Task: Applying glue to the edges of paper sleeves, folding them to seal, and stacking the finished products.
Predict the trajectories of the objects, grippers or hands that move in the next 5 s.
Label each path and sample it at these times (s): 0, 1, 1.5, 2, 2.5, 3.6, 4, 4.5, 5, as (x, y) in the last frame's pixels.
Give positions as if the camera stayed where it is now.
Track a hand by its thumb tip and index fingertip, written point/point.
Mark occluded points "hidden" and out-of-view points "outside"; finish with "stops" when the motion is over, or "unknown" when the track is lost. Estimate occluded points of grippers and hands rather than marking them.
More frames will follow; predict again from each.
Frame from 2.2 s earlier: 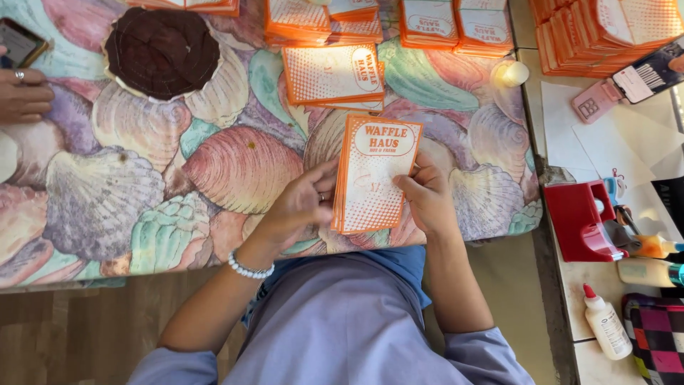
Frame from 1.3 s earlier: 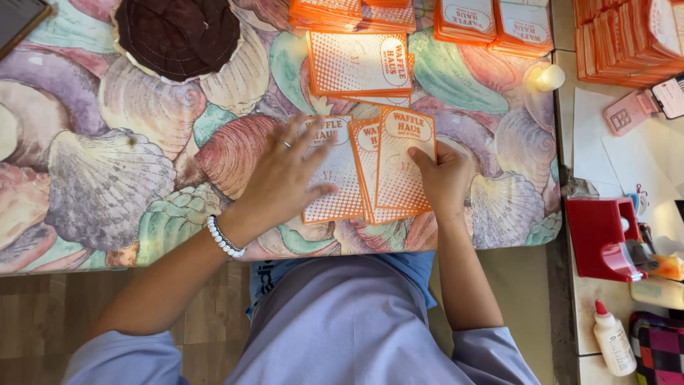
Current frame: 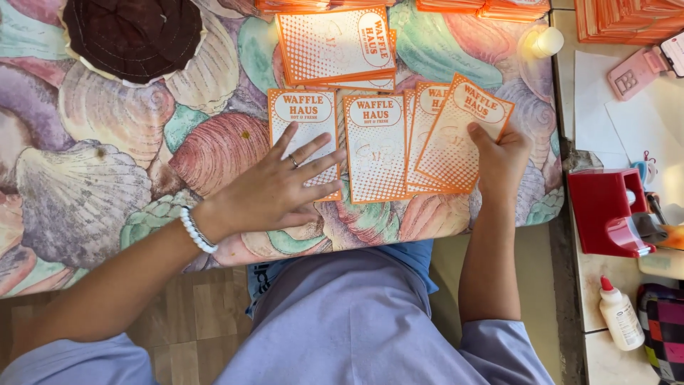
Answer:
thin stack of orange Waffle Haus sleeves: (306, 144) (293, 157) (293, 157) (293, 157) (293, 157) (293, 157) (296, 152) (298, 146) (297, 140)
thin stack of orange Waffle Haus sleeves: (375, 148) (375, 148) (375, 148) (375, 148) (375, 148) (375, 148) (378, 146) (363, 139) (361, 138)
thin stack of orange Waffle Haus sleeves: (423, 139) (432, 143) hidden hidden hidden hidden (426, 124) stops
thick stack of orange Waffle Haus sleeves: (336, 46) (336, 46) (344, 45) (354, 40) (360, 33) (341, 42) stops
left hand: (319, 218)/(342, 188) (331, 158)/(335, 107) (317, 67)/outside (310, 63)/(297, 4) (309, 54)/(316, 30) (319, 79)/(278, 0) (318, 234)/(332, 155) (308, 210)/(321, 147) (304, 204)/(321, 143)
right hand: (468, 124)/(474, 120) (475, 128)/(485, 119) (378, 58)/(416, 12) (392, 63)/(416, 21) (389, 49)/(412, 23) (384, 44)/(403, 30) (379, 215)/(371, 133) (358, 203)/(356, 128) (355, 203)/(357, 126)

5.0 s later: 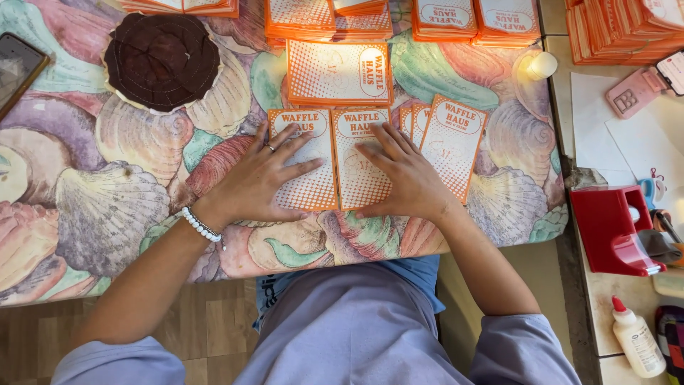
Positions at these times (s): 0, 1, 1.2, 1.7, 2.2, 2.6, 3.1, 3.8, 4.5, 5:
thin stack of orange Waffle Haus sleeves: (411, 137) (428, 155) (432, 154) (433, 153) (428, 145) stops
thin stack of orange Waffle Haus sleeves: hidden (444, 151) (461, 151) (486, 127) stops
single Waffle Haus paper sleeve: (450, 148) (475, 149) (495, 151) (503, 150) (506, 164) (501, 177) (498, 179) (505, 184) stops
white glue bottle with red tip: (638, 340) (638, 340) (638, 340) (638, 340) (638, 340) (638, 340) (638, 340) (638, 340) (634, 328) (676, 350)
left hand: (309, 220)/(325, 163) (394, 216)/(413, 186) (405, 207)/(423, 181) (406, 203)/(416, 180) (436, 221)/(461, 203) (455, 221)/(475, 198) (454, 208)/(478, 185) (456, 227)/(469, 211) (446, 229)/(464, 212) (446, 229)/(461, 216)
right hand: (357, 219)/(358, 147) (434, 212)/(440, 156) (452, 213)/(461, 159) (466, 203)/(485, 148) (479, 207)/(496, 170) (471, 230)/(484, 206) (479, 225)/(483, 222) (558, 222)/(557, 226) (621, 363)/(654, 331) (667, 358)/(683, 360)

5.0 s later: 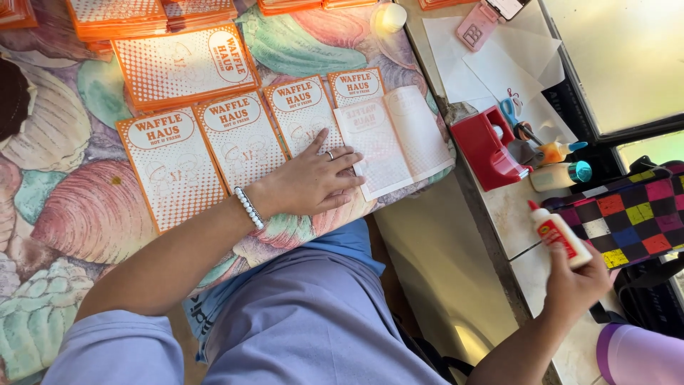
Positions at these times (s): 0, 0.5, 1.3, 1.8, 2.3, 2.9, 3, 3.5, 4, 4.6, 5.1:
white glue bottle with red tip: (561, 237) (641, 244) (483, 204) (455, 184) (421, 189) (439, 183) (439, 185) (438, 189) (451, 177) (437, 184) (457, 177)
left hand: (351, 198)/(363, 181) (352, 200)/(363, 182) (356, 196)/(365, 181) (355, 201)/(365, 183) (353, 206)/(368, 194) stops
right hand: (558, 246)/(568, 243) outside/(683, 257) (447, 196)/(473, 191) (430, 182)/(454, 176) (400, 185)/(416, 177) (423, 173)/(434, 176) (421, 176)/(436, 175) (421, 180)/(435, 178) (437, 165)/(452, 165) (421, 174)/(432, 178) (450, 166)/(458, 166)

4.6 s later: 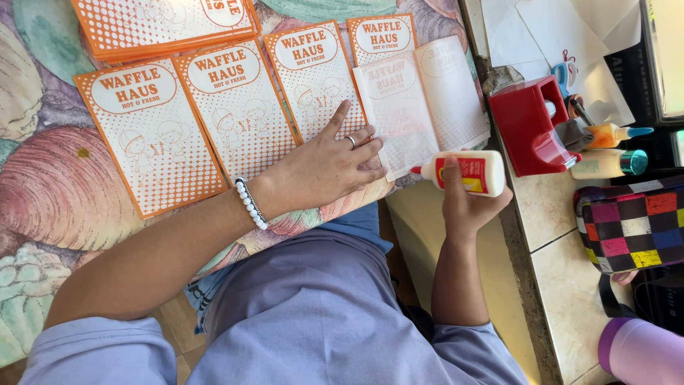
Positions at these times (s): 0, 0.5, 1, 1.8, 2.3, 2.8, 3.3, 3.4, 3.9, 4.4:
single Waffle Haus paper sleeve: (421, 105) (421, 105) (421, 105) (424, 113) (421, 112) (386, 136) (393, 121) (397, 123) (387, 112) (374, 113)
white glue bottle with red tip: (467, 172) (493, 165) (446, 183) (535, 207) (539, 210) (518, 196) (493, 176) (481, 175) (396, 185) (429, 170)
left hand: (362, 184)/(379, 173) (362, 184)/(379, 173) (364, 186)/(381, 174) (414, 107)/(450, 59) (422, 94)/(450, 38) (352, 124)/(376, 118) (350, 124)/(362, 120) (348, 126)/(362, 123) (341, 104)/(348, 89) (370, 169)/(386, 148)
right hand: (448, 155)/(459, 160) (483, 148)/(493, 149) (426, 168)/(442, 167) (537, 192)/(546, 190) (542, 197)/(550, 195) (516, 181)/(526, 178) (483, 162)/(497, 156) (470, 162)/(484, 152) (370, 193)/(379, 171) (406, 176)/(418, 159)

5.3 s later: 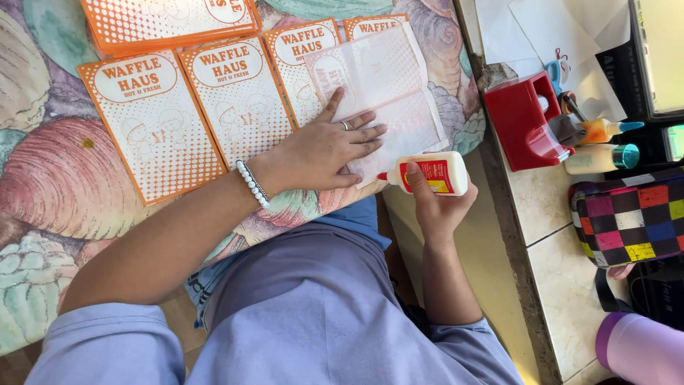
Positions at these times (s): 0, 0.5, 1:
right hand: (404, 167)/(424, 157) (416, 163)/(435, 157) (423, 157)/(437, 164)

